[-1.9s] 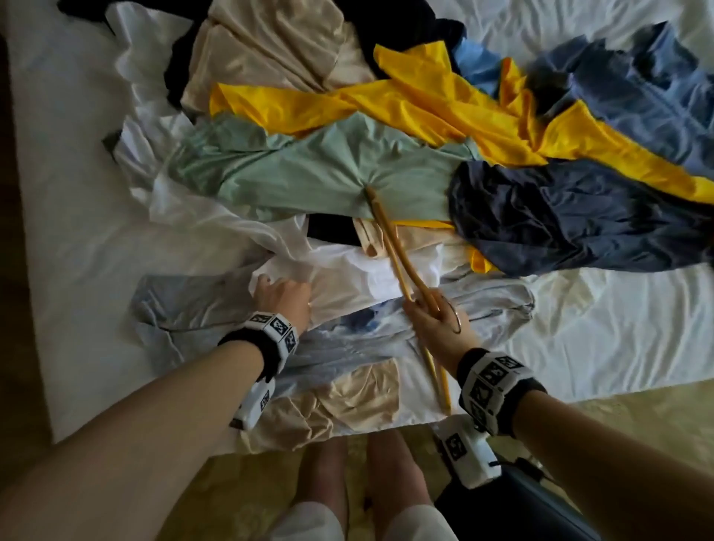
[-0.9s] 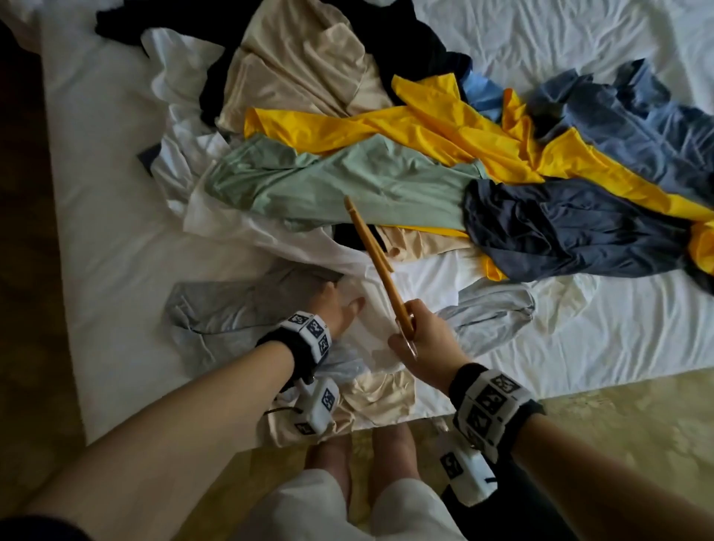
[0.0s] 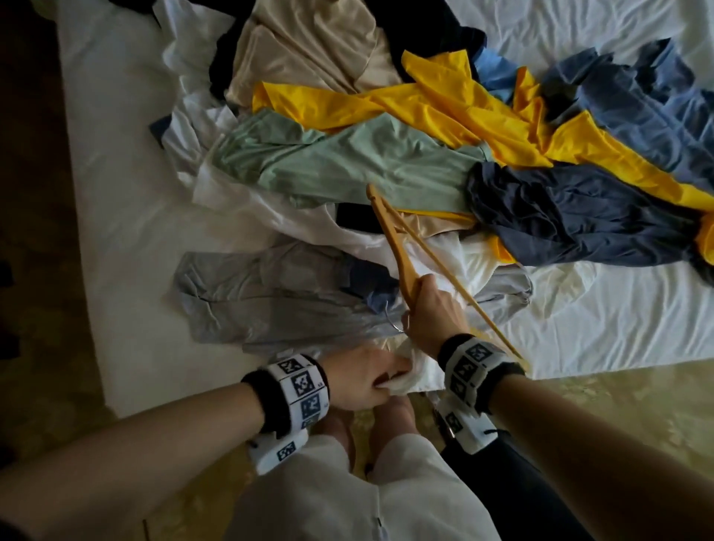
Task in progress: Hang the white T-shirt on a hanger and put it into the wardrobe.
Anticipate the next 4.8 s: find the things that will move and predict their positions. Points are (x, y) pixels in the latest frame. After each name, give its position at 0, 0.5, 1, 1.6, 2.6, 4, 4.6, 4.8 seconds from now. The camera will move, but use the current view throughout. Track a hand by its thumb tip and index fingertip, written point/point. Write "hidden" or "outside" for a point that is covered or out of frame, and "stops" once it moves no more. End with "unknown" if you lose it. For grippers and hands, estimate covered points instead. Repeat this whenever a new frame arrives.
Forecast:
white T-shirt: (446, 279) (455, 294) (449, 286) (422, 287) (371, 264) hidden (378, 184) (364, 217)
slim wooden hanger: (411, 281) (413, 302) (373, 348) (387, 290) (437, 239) hidden hidden hidden
left hand: (393, 389)/(400, 387) (352, 347)/(358, 346) (386, 318)/(388, 309) (360, 315)/(366, 310) (334, 212)/(345, 209) unknown
right hand: (410, 308)/(421, 295) (409, 323)/(419, 311) (376, 372)/(376, 345) (395, 303)/(390, 293) (417, 277)/(433, 256) unknown

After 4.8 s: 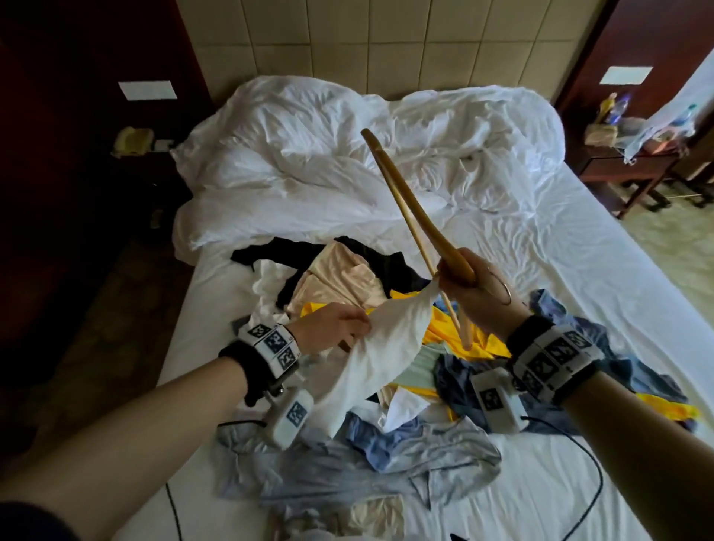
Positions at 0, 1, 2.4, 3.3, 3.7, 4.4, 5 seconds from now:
white T-shirt: (368, 357) (381, 343) (402, 298) (365, 346) (369, 339) (393, 369) (380, 383)
slim wooden hanger: (448, 257) (442, 229) (492, 152) (407, 248) (451, 234) (422, 288) (389, 370)
left hand: (360, 329)/(364, 335) (411, 246)/(414, 251) (364, 286)/(352, 299) (369, 300)/(364, 279) (334, 316)/(308, 311) (391, 333)/(395, 322) (379, 387)/(378, 388)
right hand: (438, 277)/(438, 275) (411, 263)/(421, 242) (463, 186)/(471, 175) (395, 266)/(401, 263) (435, 250)/(447, 256) (408, 314)/(413, 309) (382, 388)/(390, 380)

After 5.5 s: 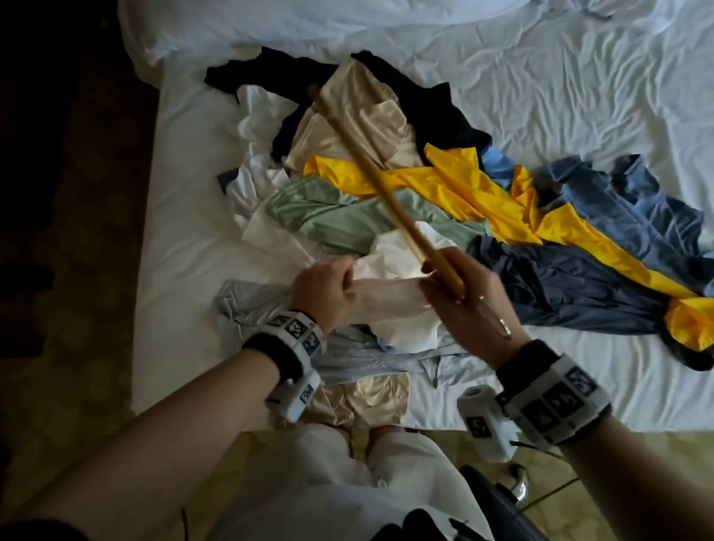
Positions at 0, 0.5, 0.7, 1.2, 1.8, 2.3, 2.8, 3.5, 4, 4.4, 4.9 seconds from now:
white T-shirt: (396, 290) (407, 288) (399, 286) (403, 186) (377, 217) (387, 242) (392, 262) (365, 264) (380, 293) (388, 256) (395, 108)
slim wooden hanger: (437, 265) (504, 254) (511, 267) (708, 57) (560, 105) (539, 187) (635, 88) (459, 276) (457, 229) (494, 110) hidden
left hand: (347, 293)/(347, 287) (296, 286)/(325, 288) (302, 259)/(342, 233) (259, 89)/(302, 11) (277, 107)/(294, 104) (309, 208)/(334, 158) (338, 225)/(348, 176) (249, 211)/(274, 170) (309, 195)/(364, 176) (282, 92)/(231, 138) unknown
right hand: (425, 283)/(427, 274) (499, 280)/(508, 265) (492, 305)/(506, 289) (649, 99)/(665, 77) (551, 135)/(546, 133) (523, 205)/(527, 218) (583, 168)/(557, 142) (460, 291)/(451, 282) (427, 253)/(415, 244) (467, 115)/(451, 130) unknown

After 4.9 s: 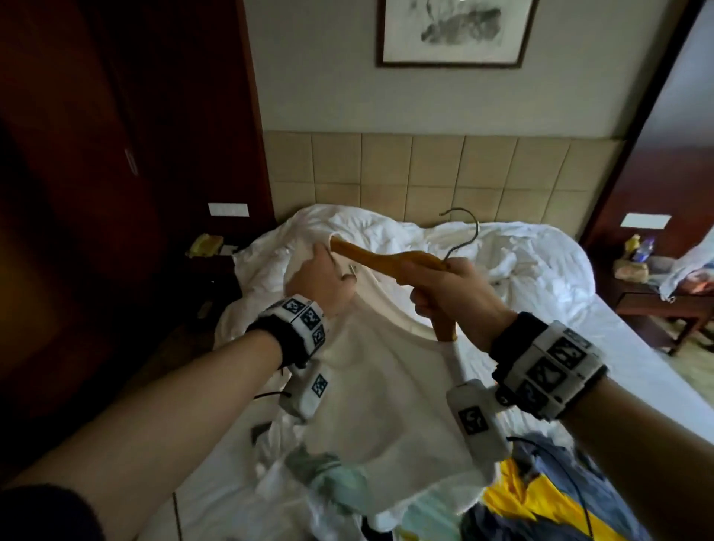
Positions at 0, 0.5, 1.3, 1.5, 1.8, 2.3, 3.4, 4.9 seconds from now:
white T-shirt: (379, 402) (429, 371) (394, 407) (394, 412) (401, 414) (386, 399) (363, 370) (386, 376)
slim wooden hanger: (413, 268) (458, 249) (446, 242) (441, 237) (426, 238) (396, 222) (357, 209) (421, 209)
left hand: (352, 271)/(333, 256) (289, 239)/(300, 248) (346, 249)/(348, 265) (384, 274)/(387, 257) (406, 267)/(399, 258) (391, 242)/(370, 257) (366, 230)/(334, 248) (251, 355)/(228, 344)
right hand: (401, 266)/(398, 278) (438, 245)/(442, 257) (425, 242)/(431, 257) (419, 237)/(417, 241) (410, 250)/(417, 253) (466, 301)/(473, 303) (475, 352)/(493, 293) (437, 233)/(436, 227)

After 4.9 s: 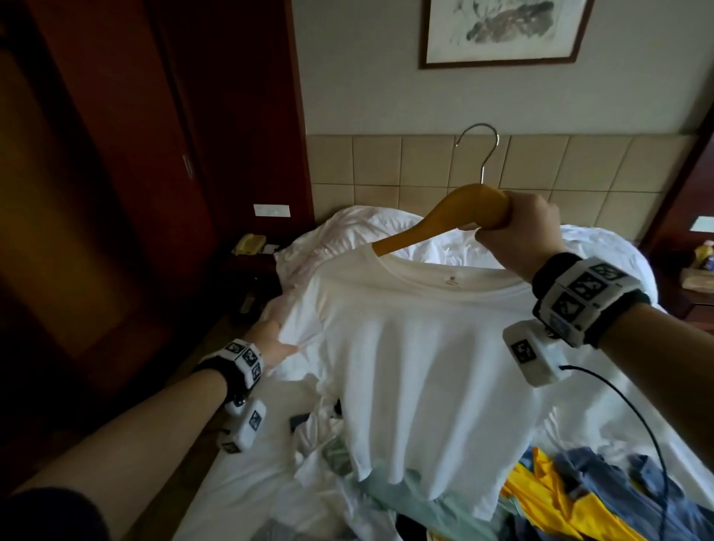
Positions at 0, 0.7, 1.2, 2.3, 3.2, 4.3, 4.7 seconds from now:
white T-shirt: (430, 374) (348, 401) (116, 512) hidden hidden hidden hidden
slim wooden hanger: (471, 209) (325, 239) outside hidden hidden hidden hidden
left hand: (299, 346)/(277, 335) (303, 280)/(299, 260) outside unknown
right hand: (487, 233)/(486, 226) (347, 254)/(341, 249) (6, 393)/(31, 378) unknown

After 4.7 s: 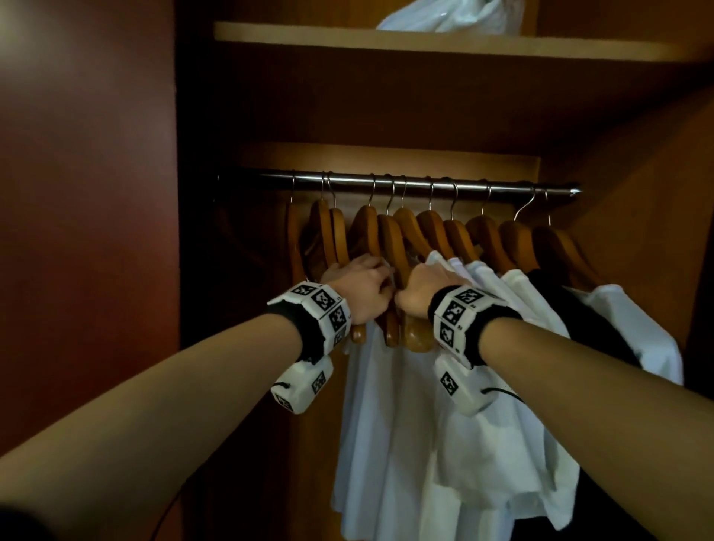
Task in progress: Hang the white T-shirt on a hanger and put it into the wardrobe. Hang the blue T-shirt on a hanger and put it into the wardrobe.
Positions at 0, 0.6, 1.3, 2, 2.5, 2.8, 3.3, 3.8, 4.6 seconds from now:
thick wooden hanger: (399, 262) (405, 238) outside hidden hidden hidden hidden hidden hidden
left hand: (393, 281)/(396, 265) (396, 288)/(397, 257) outside/(659, 348) unknown
right hand: (398, 297)/(415, 294) (403, 259)/(418, 285) unknown

